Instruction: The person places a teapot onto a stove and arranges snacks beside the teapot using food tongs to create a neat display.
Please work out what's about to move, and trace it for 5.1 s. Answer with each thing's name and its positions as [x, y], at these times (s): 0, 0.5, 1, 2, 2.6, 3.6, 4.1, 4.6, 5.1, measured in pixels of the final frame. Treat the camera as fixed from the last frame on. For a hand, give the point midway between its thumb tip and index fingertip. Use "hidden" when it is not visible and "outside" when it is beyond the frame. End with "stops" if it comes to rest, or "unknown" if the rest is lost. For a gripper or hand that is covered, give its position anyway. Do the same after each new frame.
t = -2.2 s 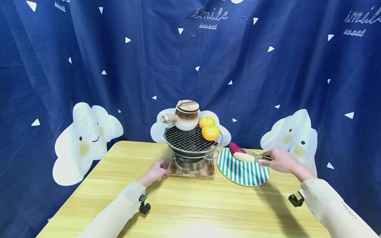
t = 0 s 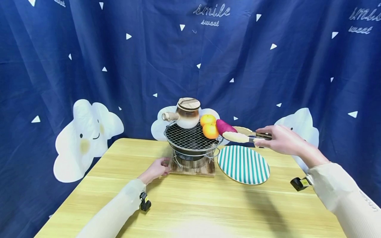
purple sweet potato: [226, 128] [219, 126] [209, 126] [189, 133] [183, 134] [185, 134] stops
metal tongs with cream tips: [250, 136] [244, 134] [234, 132] [211, 136] [206, 137] stops
right hand: [254, 138] [248, 135] [237, 133] [215, 136] [208, 137] stops

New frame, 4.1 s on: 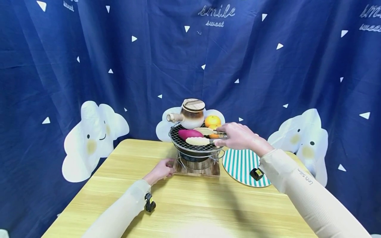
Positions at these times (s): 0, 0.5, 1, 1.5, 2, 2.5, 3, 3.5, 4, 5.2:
metal tongs with cream tips: [211, 137] [210, 136] [209, 136] [207, 136] [207, 136] [207, 136] [209, 133] [215, 132] [226, 130] [261, 142]
right hand: [214, 138] [213, 136] [213, 136] [209, 137] [208, 136] [208, 135] [212, 134] [218, 132] [230, 131] [265, 143]

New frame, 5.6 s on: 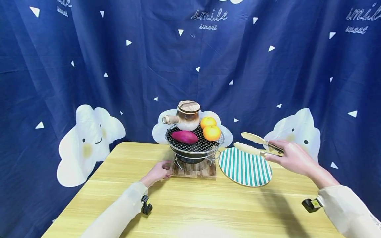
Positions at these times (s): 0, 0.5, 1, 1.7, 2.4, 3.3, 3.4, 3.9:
metal tongs with cream tips: [262, 147] [268, 153] [272, 158] [276, 166] [276, 170] [274, 172] stops
right hand: [267, 149] [272, 155] [274, 161] [278, 169] [279, 173] [277, 175] stops

